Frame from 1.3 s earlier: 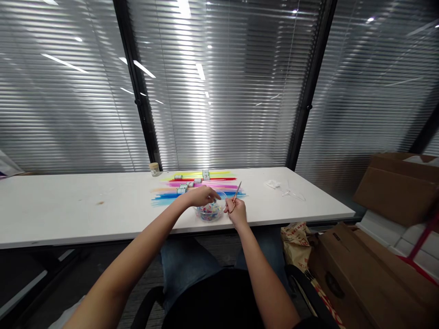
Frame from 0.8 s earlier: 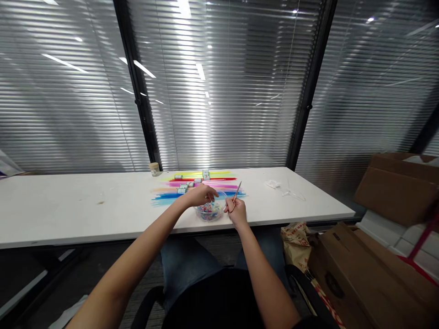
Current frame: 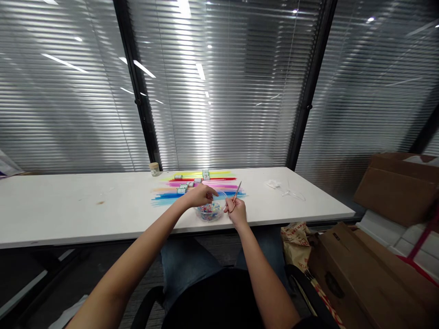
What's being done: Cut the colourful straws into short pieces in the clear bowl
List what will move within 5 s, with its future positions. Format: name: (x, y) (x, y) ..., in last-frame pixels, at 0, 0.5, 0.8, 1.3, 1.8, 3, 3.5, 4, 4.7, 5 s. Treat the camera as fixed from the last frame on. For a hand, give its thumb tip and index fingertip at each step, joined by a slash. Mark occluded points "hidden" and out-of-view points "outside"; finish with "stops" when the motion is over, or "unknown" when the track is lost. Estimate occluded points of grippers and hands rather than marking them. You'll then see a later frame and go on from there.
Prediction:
left hand: (208, 201)/(218, 197) (210, 200)/(218, 199) (209, 200)/(216, 202) (212, 200)/(215, 203) (215, 199)/(221, 196) (216, 200)/(220, 199) (215, 202)/(220, 199) (211, 202)/(218, 203) (217, 201)/(214, 203) (220, 199)/(210, 203)

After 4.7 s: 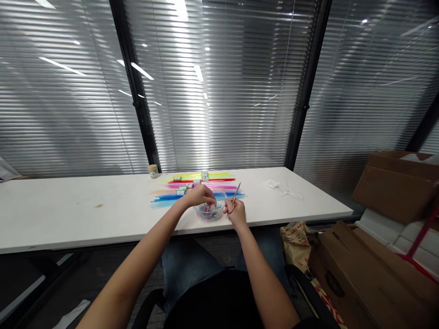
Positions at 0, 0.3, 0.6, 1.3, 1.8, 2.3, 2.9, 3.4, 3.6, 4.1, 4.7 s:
left hand: (216, 203)/(214, 204) (219, 200)/(209, 204) (212, 193)/(213, 200) (203, 189)/(209, 191) (200, 190)/(205, 191) (203, 191)/(207, 189) (203, 189)/(205, 190) (202, 188)/(203, 192) (202, 187)/(202, 192) (202, 190)/(206, 187) (205, 194)/(208, 189)

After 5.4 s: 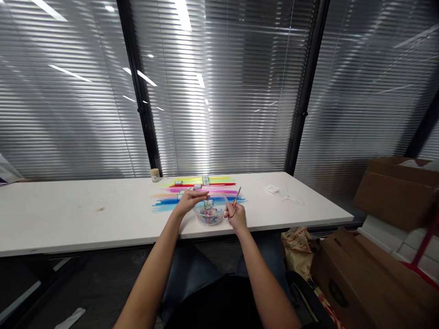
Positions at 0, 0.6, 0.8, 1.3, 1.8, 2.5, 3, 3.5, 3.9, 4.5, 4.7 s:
left hand: (207, 198)/(209, 193) (203, 194)/(211, 191) (203, 193)/(211, 187) (202, 195)/(213, 195) (202, 194)/(210, 196) (204, 194)/(208, 182) (206, 195)/(209, 188) (208, 196)/(202, 197) stops

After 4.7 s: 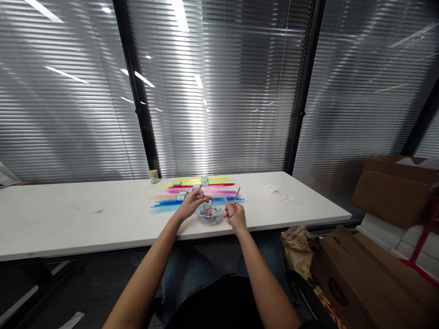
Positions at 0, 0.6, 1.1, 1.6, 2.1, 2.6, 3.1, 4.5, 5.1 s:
left hand: (207, 198)/(201, 199) (206, 200)/(202, 199) (206, 201)/(203, 200) (206, 200)/(205, 199) (205, 197)/(204, 196) (207, 200)/(208, 205) (211, 207)/(212, 209) (214, 212)/(212, 212) (213, 210)/(212, 212)

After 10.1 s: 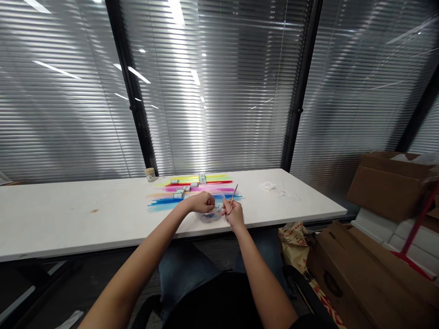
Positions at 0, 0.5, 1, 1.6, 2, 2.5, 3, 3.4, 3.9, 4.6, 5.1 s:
left hand: (211, 208)/(211, 211) (213, 206)/(210, 210) (215, 201)/(211, 206) (216, 201)/(209, 207) (216, 202)/(212, 208) (217, 203)/(214, 207) (214, 204)/(214, 207) (213, 203)/(214, 207) (212, 205)/(212, 208) (218, 202)/(210, 207) (210, 211)/(217, 210)

